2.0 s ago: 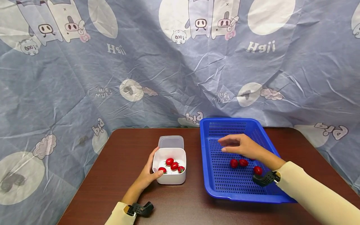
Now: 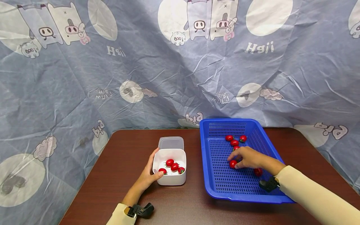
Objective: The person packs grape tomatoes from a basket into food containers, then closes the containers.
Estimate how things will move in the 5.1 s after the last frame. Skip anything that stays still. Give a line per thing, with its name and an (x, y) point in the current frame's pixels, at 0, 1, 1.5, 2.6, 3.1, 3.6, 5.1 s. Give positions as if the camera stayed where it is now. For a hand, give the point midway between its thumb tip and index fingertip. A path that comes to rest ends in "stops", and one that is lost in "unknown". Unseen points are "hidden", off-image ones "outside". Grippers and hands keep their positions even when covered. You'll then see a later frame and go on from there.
red grape tomato: (233, 164) (231, 162) (229, 157) (222, 145) (214, 140) (200, 141) (178, 152)
right hand: (236, 165) (235, 163) (232, 157) (224, 146) (216, 141) (200, 142) (180, 153)

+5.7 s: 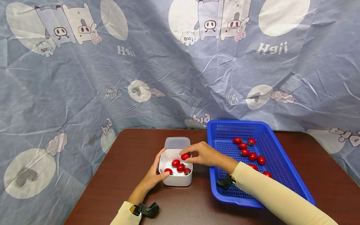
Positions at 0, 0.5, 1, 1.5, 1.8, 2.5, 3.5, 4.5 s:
red grape tomato: (186, 156) (185, 157) (187, 165) stops
right hand: (187, 159) (187, 159) (187, 159) (187, 158) (186, 156) (200, 146) (241, 131) (286, 124)

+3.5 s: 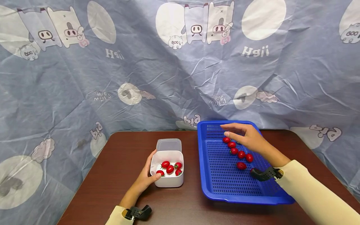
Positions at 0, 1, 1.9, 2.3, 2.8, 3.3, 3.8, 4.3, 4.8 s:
right hand: (228, 131) (269, 122) (283, 130) (279, 137) (271, 141) (269, 141) (266, 145) stops

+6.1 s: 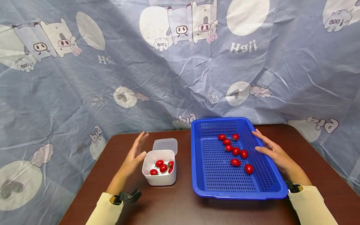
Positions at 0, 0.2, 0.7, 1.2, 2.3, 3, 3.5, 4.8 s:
red grape tomato: (236, 162) (236, 162) (236, 162) (236, 162) (236, 162) (236, 164) (239, 162) (233, 145)
left hand: (150, 142) (162, 132) (206, 123) (245, 137) (245, 162) (241, 167) (245, 164) (241, 147)

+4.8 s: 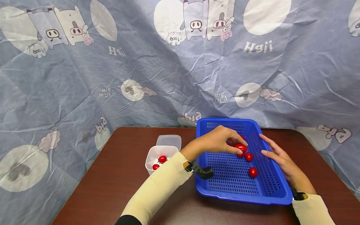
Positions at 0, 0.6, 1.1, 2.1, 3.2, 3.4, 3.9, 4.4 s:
red grape tomato: (241, 148) (205, 140) (174, 142) (165, 157) (165, 164) stops
left hand: (249, 151) (211, 143) (180, 143) (171, 158) (182, 150) (189, 148) (218, 146) (244, 148)

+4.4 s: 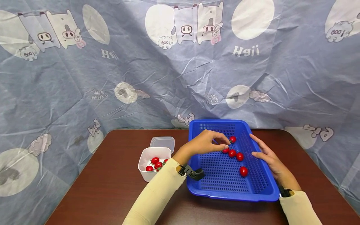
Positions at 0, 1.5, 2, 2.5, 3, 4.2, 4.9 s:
left hand: (233, 147) (247, 168) (248, 171) (248, 173) (249, 175) (249, 177) (249, 179)

